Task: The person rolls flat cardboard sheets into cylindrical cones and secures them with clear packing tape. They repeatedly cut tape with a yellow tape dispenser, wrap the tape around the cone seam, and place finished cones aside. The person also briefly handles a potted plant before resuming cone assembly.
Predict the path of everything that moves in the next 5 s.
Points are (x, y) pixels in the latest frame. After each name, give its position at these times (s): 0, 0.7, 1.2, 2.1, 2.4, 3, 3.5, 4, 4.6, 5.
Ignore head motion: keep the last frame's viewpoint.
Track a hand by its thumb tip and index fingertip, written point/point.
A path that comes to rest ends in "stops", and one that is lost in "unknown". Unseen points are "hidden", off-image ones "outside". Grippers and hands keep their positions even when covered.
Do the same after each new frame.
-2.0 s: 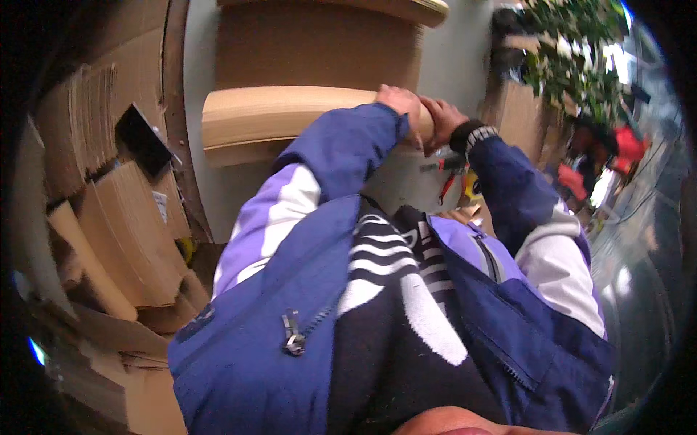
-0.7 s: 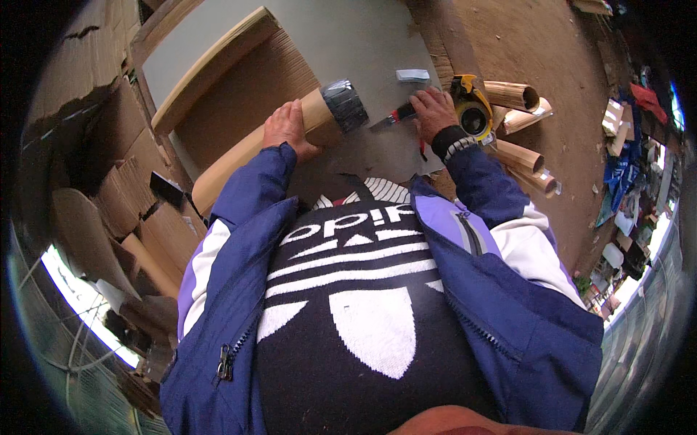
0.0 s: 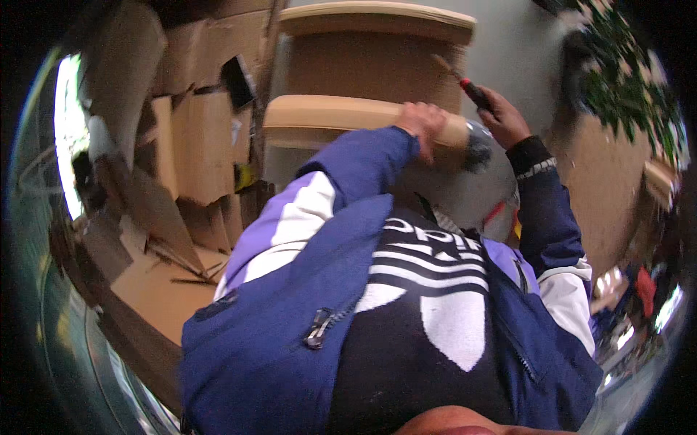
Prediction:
rolled cardboard tube around a black-wrapped pot: (370, 122) (341, 131) (345, 129) (372, 127) (376, 127) (381, 130) (374, 130) (369, 132) (371, 135) (382, 138)
corrugated cardboard sheet with a curled edge: (372, 52) (372, 52) (372, 52) (372, 52) (372, 52) (372, 52) (383, 66) (384, 60) (383, 65) (377, 58)
red and black utility knife: (468, 87) (309, 96) (342, 100) (439, 115) (461, 119) (507, 114) (525, 129) (525, 129) (525, 129) (513, 116)
left hand: (428, 156)/(439, 119) (443, 169)/(449, 138) (443, 169)/(450, 137) (428, 163)/(440, 129) (422, 165)/(443, 122) (422, 166)/(442, 121) (425, 170)/(444, 126) (426, 167)/(445, 127) (427, 171)/(447, 134) (424, 175)/(444, 132)
right hand: (481, 111)/(475, 89) (326, 93)/(304, 91) (355, 97)/(333, 94) (449, 120)/(422, 104) (483, 119)/(453, 111) (496, 126)/(491, 111) (454, 89)/(451, 92) (456, 91)/(455, 85) (452, 97)/(452, 95) (505, 102)/(514, 88)

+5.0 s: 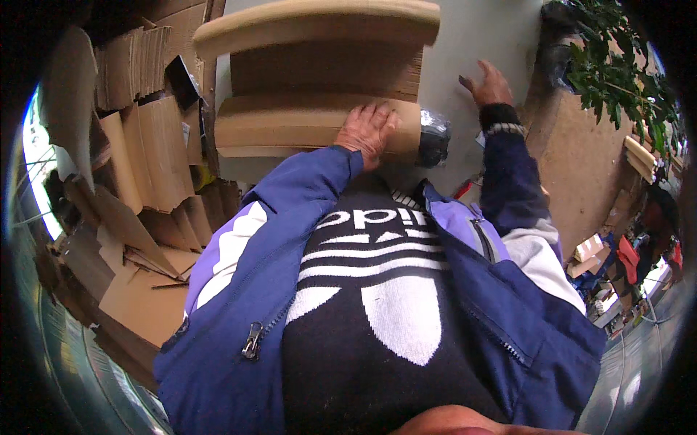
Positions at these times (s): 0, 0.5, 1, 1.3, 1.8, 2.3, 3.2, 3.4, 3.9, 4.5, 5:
rolled cardboard tube around a black-wrapped pot: (329, 125) (321, 118) (301, 123) (301, 123) (311, 117) (321, 117) (325, 120) (327, 119) (319, 120) (323, 118) (325, 122)
corrugated cardboard sheet with a curled edge: (325, 54) (325, 54) (325, 54) (325, 54) (325, 54) (325, 54) (325, 54) (325, 54) (332, 45) (271, 32) (311, 11)
red and black utility knife: (477, 90) (394, 59) (260, 86) (265, 91) (331, 89) (378, 92) (510, 118) (478, 96) hidden hidden (470, 108)
left hand: (377, 159)/(396, 113) (391, 139)/(406, 114) (403, 144)/(413, 122) (403, 146)/(412, 128) (398, 137)/(403, 126) (401, 139)/(407, 115) (385, 144)/(403, 110) (386, 144)/(402, 111) stops
right hand: (468, 75)/(479, 60) (402, 72)/(395, 58) (277, 81)/(252, 80) (283, 81)/(258, 82) (345, 91)/(314, 79) (399, 94)/(369, 79) (515, 126)/(490, 106) (481, 109)/(471, 93) (422, 61)/(418, 61) outside (417, 143)/(410, 95)

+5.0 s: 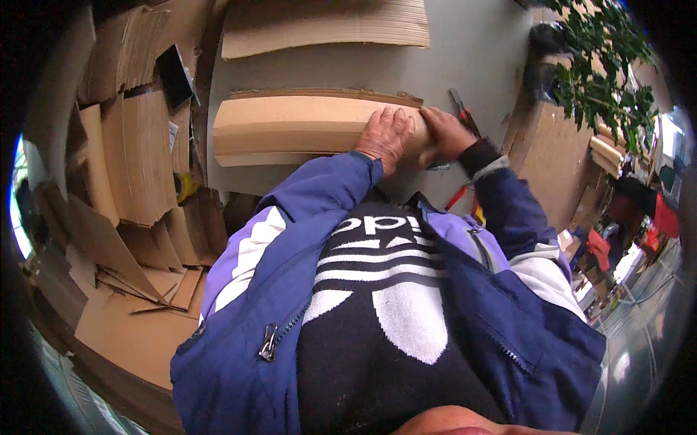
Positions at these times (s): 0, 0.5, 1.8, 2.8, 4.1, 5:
rolled cardboard tube around a black-wrapped pot: (329, 128) (322, 125) (358, 160) (329, 156) (331, 151) (336, 160)
yellow tape dispenser: (498, 197) (498, 197) (498, 197) (461, 178) (440, 192) (429, 219)
left hand: (395, 153)/(410, 118) (404, 100)/(399, 91) (389, 182)/(411, 154) (398, 182)/(420, 158) (408, 186)/(417, 181) (391, 182)/(421, 156)
right hand: (419, 151)/(414, 105) (419, 163)/(411, 108) (445, 192)/(472, 178) (457, 176)/(467, 151) (442, 193)/(457, 170) (407, 226)/(429, 204)

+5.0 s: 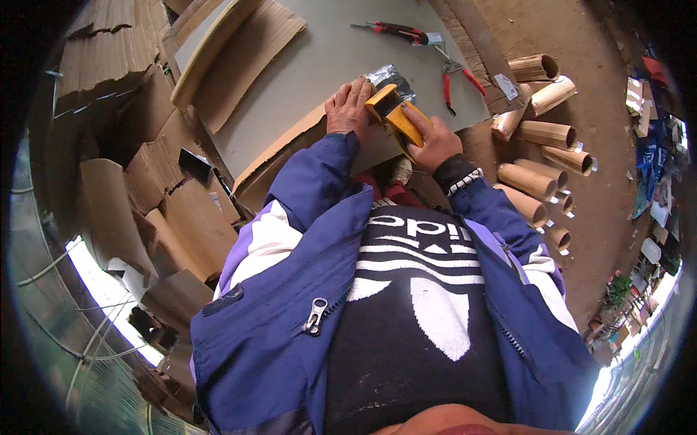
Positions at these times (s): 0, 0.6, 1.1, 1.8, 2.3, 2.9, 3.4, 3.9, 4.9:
rolled cardboard tube around a black-wrapped pot: (310, 136) (313, 123) (337, 120) (277, 72) (304, 72) (313, 97) (313, 113) (308, 95) (309, 123)
yellow tape dispenser: (396, 115) (401, 131) (409, 139) (350, 49) (395, 112) (379, 97) (368, 97) (408, 142) (346, 90)
left hand: (376, 122)/(369, 82) (372, 111)/(355, 70) (361, 98)/(352, 65) (336, 67)/(324, 26) (336, 66)/(315, 27) (334, 75)/(330, 55) (335, 91)/(323, 53) (348, 93)/(324, 51) (326, 102)/(305, 60)
right hand: (412, 144)/(405, 109) (408, 164)/(407, 124) (416, 167)/(412, 135) (360, 78)/(355, 44) (400, 144)/(396, 107) (389, 121)/(382, 93) (376, 126)/(370, 95) (419, 176)/(414, 138) (359, 117)/(350, 86)

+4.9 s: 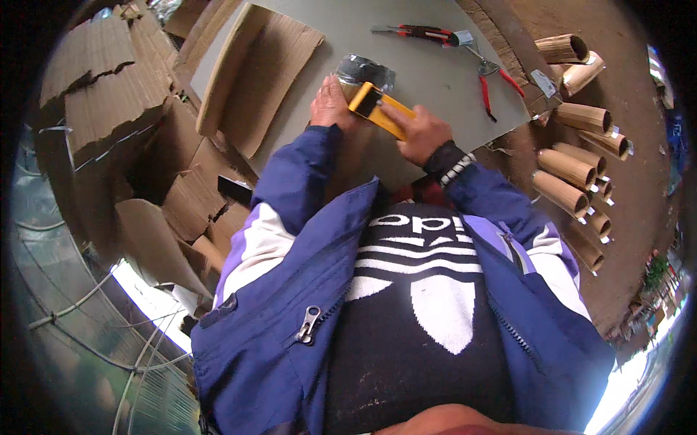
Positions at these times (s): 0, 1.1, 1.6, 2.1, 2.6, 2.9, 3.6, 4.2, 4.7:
rolled cardboard tube around a black-wrapped pot: (346, 141) (359, 144) (351, 141) (353, 132) (361, 149) (352, 144) (349, 127) (350, 140) (361, 150)
yellow tape dispenser: (381, 110) (424, 132) (381, 112) (442, 144) (429, 145) (406, 132) (454, 159) (415, 126) (390, 118)
left hand: (360, 117)/(330, 75) (370, 120)/(369, 99) (364, 119)/(335, 76) (371, 112)/(339, 78) (375, 119)/(373, 98) (368, 121)/(350, 81) (370, 107)/(333, 75) (365, 111)/(359, 91) (364, 118)/(343, 80)
right hand: (399, 136)/(386, 106) (436, 153)/(425, 130) (397, 136)/(384, 107) (459, 168)/(445, 141) (435, 164)/(429, 140) (423, 162)/(412, 131) (468, 185)/(458, 158) (427, 147)/(417, 124) (406, 144)/(395, 114)

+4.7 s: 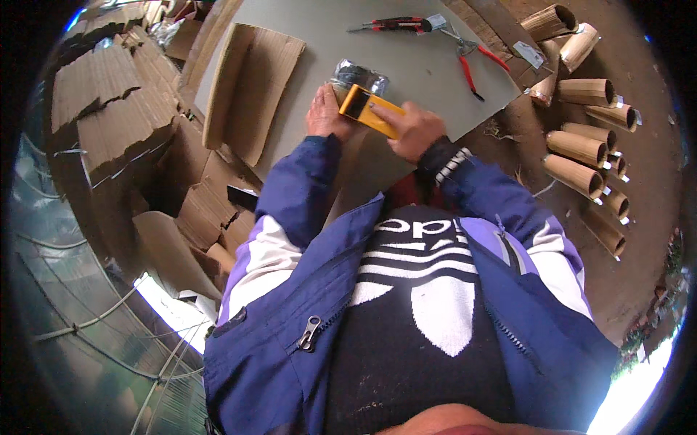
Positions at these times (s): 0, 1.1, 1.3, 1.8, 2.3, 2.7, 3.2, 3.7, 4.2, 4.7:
rolled cardboard tube around a black-wrapped pot: (354, 147) (316, 125) (294, 128) (282, 113) (295, 106) (315, 103) (339, 148) (336, 147) (336, 127) (326, 106)
yellow tape dispenser: (370, 111) (368, 101) (357, 99) (353, 98) (329, 82) (415, 121) (450, 107) (454, 104) (455, 80) (459, 159)
left hand: (354, 116)/(327, 83) (332, 101)/(301, 70) (332, 120)/(300, 86) (315, 91)/(281, 70) (304, 86)/(281, 64) (323, 97)/(310, 68) (402, 150)/(373, 103) (395, 147)/(364, 101) (405, 124)/(386, 73) (395, 98)/(377, 55)
right hand: (392, 135)/(374, 105) (383, 118)/(368, 97) (375, 117)/(359, 95) (379, 121)/(358, 94) (341, 85)/(334, 79) (432, 134)/(419, 102) (476, 119)/(452, 94) (480, 106)/(453, 102) (468, 83)/(446, 64) (465, 171)/(464, 141)

